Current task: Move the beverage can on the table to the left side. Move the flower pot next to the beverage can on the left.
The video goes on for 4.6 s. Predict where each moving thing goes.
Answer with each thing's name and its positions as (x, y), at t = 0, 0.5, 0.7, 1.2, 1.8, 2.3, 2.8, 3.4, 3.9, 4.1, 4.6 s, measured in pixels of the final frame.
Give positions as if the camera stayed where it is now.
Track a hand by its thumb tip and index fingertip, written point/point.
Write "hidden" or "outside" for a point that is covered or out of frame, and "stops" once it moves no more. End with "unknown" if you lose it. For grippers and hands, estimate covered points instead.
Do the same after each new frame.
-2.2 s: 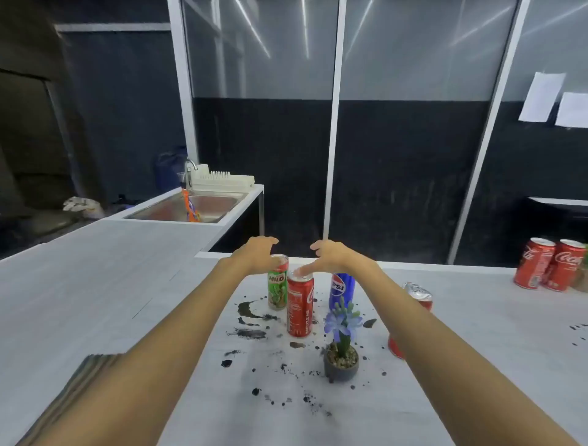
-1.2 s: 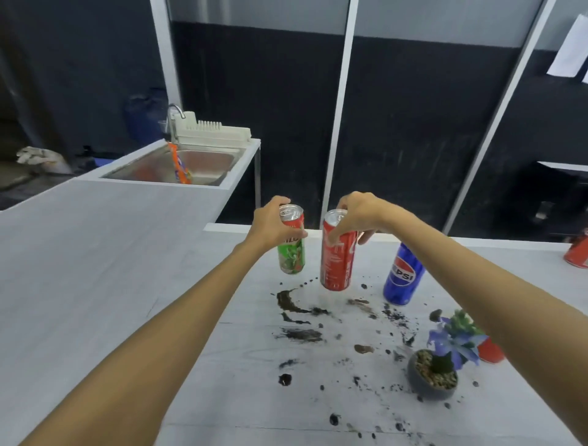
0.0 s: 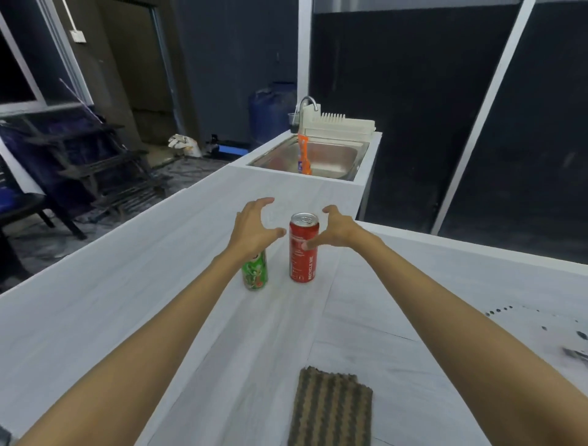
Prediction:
blue Pepsi can: outside outside outside outside outside (407, 264) (243, 292) stops
red Coca-Cola can with dented top: outside outside outside outside outside (587, 226) (317, 279) (315, 284) stops
left hand: (287, 227)/(274, 196) (577, 252)/(568, 230) outside outside outside (457, 255)/(434, 214) (265, 284)/(246, 242) (312, 278)/(298, 229) outside/(576, 396) outside/(571, 439) outside/(476, 416)
right hand: (303, 243)/(324, 210) outside outside outside outside (559, 219)/(558, 183) (303, 278)/(317, 248) (329, 306)/(353, 273) outside outside outside

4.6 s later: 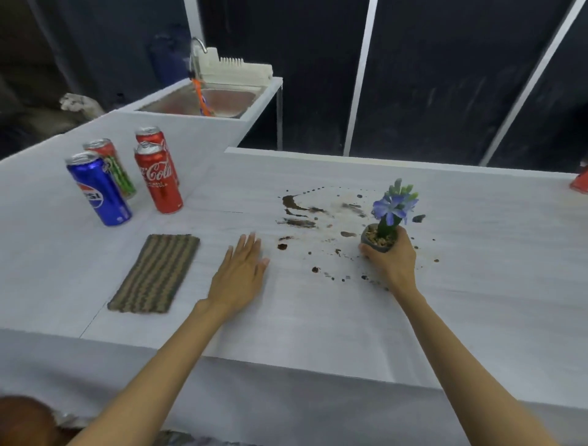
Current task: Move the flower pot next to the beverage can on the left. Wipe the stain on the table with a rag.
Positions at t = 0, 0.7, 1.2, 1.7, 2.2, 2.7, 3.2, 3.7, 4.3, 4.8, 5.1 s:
small pot with blue flower: (382, 230) (143, 207) (133, 219) stops
brown striped rag: (156, 271) (156, 271) (156, 271) (214, 272) (204, 271) (253, 234) (284, 228) (240, 243) (425, 335) (340, 247) (376, 315)
left hand: (264, 257)/(256, 233) (94, 263)/(89, 242) (99, 262)/(100, 237) (161, 263)/(168, 239) (182, 252)/(187, 229) (195, 242)/(198, 219) (205, 234)/(206, 213) (202, 238)/(208, 216) (270, 255)/(278, 232) (279, 243)/(284, 226) (272, 241)/(284, 220)
right hand: (358, 243)/(382, 225) (115, 225)/(145, 202) (111, 232)/(149, 201) (200, 261)/(210, 241) (197, 265)/(195, 249) (255, 228)/(240, 215) (288, 223)/(281, 208) (240, 237)/(235, 218) (424, 322)/(436, 307) (339, 244)/(348, 229) (390, 292)/(407, 280)

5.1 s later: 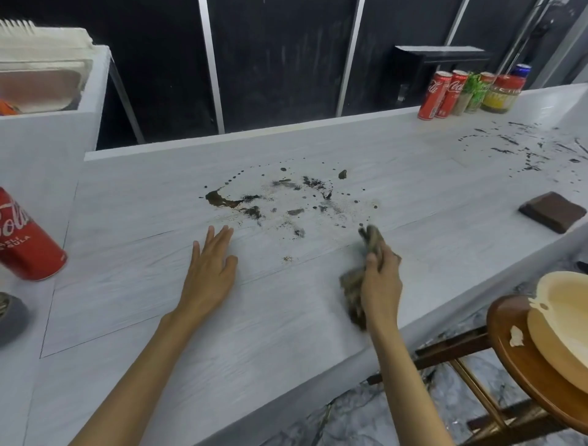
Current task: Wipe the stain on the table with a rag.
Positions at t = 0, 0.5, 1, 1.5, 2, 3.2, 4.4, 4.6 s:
brown striped rag: (362, 276) (285, 231) (414, 239) (311, 225) (368, 196) (305, 202) (333, 153) (321, 156)
left hand: (228, 251)/(230, 223) (239, 248)/(238, 220) (280, 239)/(275, 211) (269, 229)/(259, 205) (268, 227)/(255, 204) (230, 239)/(207, 228) (213, 255)/(190, 245) (213, 253)/(191, 245)
right hand: (371, 252)/(376, 234) (281, 240)/(282, 212) (412, 233)/(417, 222) (317, 204)/(304, 192) (362, 187)/(360, 177) (309, 193)/(290, 187) (336, 144)/(323, 139) (316, 149)/(312, 152)

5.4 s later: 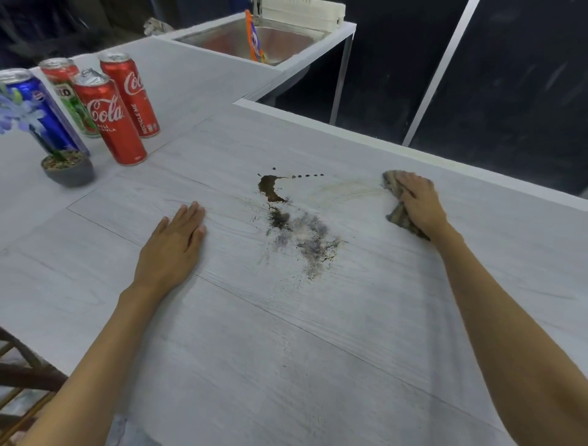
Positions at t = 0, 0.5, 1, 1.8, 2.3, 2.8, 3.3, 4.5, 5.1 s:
brown striped rag: (402, 200) (296, 188) (321, 165) (321, 194) (291, 177) (349, 192) (316, 223) (334, 250) (274, 224)
left hand: (201, 225)/(201, 203) (200, 224)/(201, 204) (200, 223)/(202, 202) (203, 222)/(203, 203) (202, 222)/(203, 202) (203, 222)/(204, 202) (204, 224)/(202, 204) (221, 199)/(232, 182) (222, 202)/(236, 186)
right hand: (406, 185)/(392, 186) (288, 184)/(273, 176) (325, 159)/(302, 144) (322, 183)/(294, 176) (284, 169)/(271, 156) (350, 179)/(325, 164) (317, 216)/(302, 194) (336, 246)/(343, 213) (276, 208)/(283, 197)

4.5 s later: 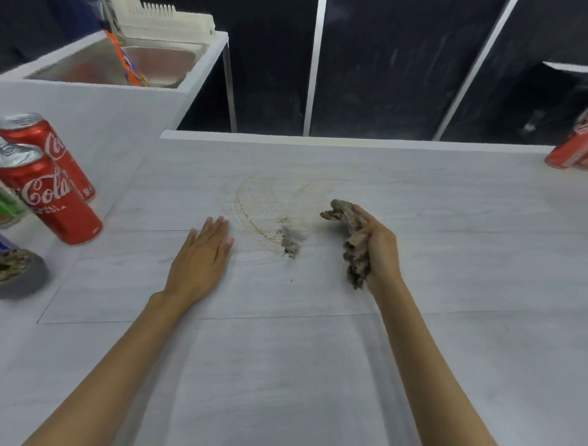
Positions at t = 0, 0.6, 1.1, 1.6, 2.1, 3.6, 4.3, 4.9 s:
brown striped rag: (353, 241) (289, 240) (394, 271) (302, 244) (317, 223) (271, 250) (273, 226) (297, 225)
right hand: (356, 237)/(345, 209) (291, 225)/(282, 214) (405, 259)/(391, 240) (320, 233)/(308, 212) (321, 206)/(310, 193) (260, 254)/(264, 217) (287, 229)/(267, 210) (302, 209)/(306, 204)

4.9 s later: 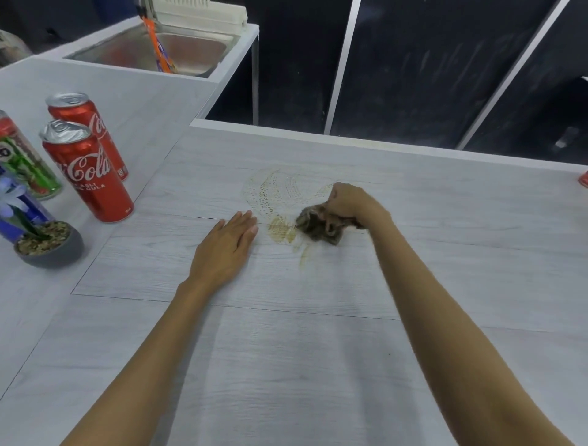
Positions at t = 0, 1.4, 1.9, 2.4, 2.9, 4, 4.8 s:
brown striped rag: (321, 223) (293, 206) (300, 212) (303, 239) (283, 227) (351, 196) (284, 201)
left hand: (254, 227)/(255, 214) (252, 224)/(256, 213) (251, 223)/(255, 214) (252, 226)/(256, 214) (252, 226)/(254, 213) (244, 223)/(239, 207) (234, 223)/(230, 208)
right hand: (327, 207)/(331, 203) (259, 194)/(268, 193) (259, 196)/(302, 174) (287, 243)/(282, 221) (253, 229)/(260, 211) (333, 192)/(338, 179) (270, 204)/(269, 188)

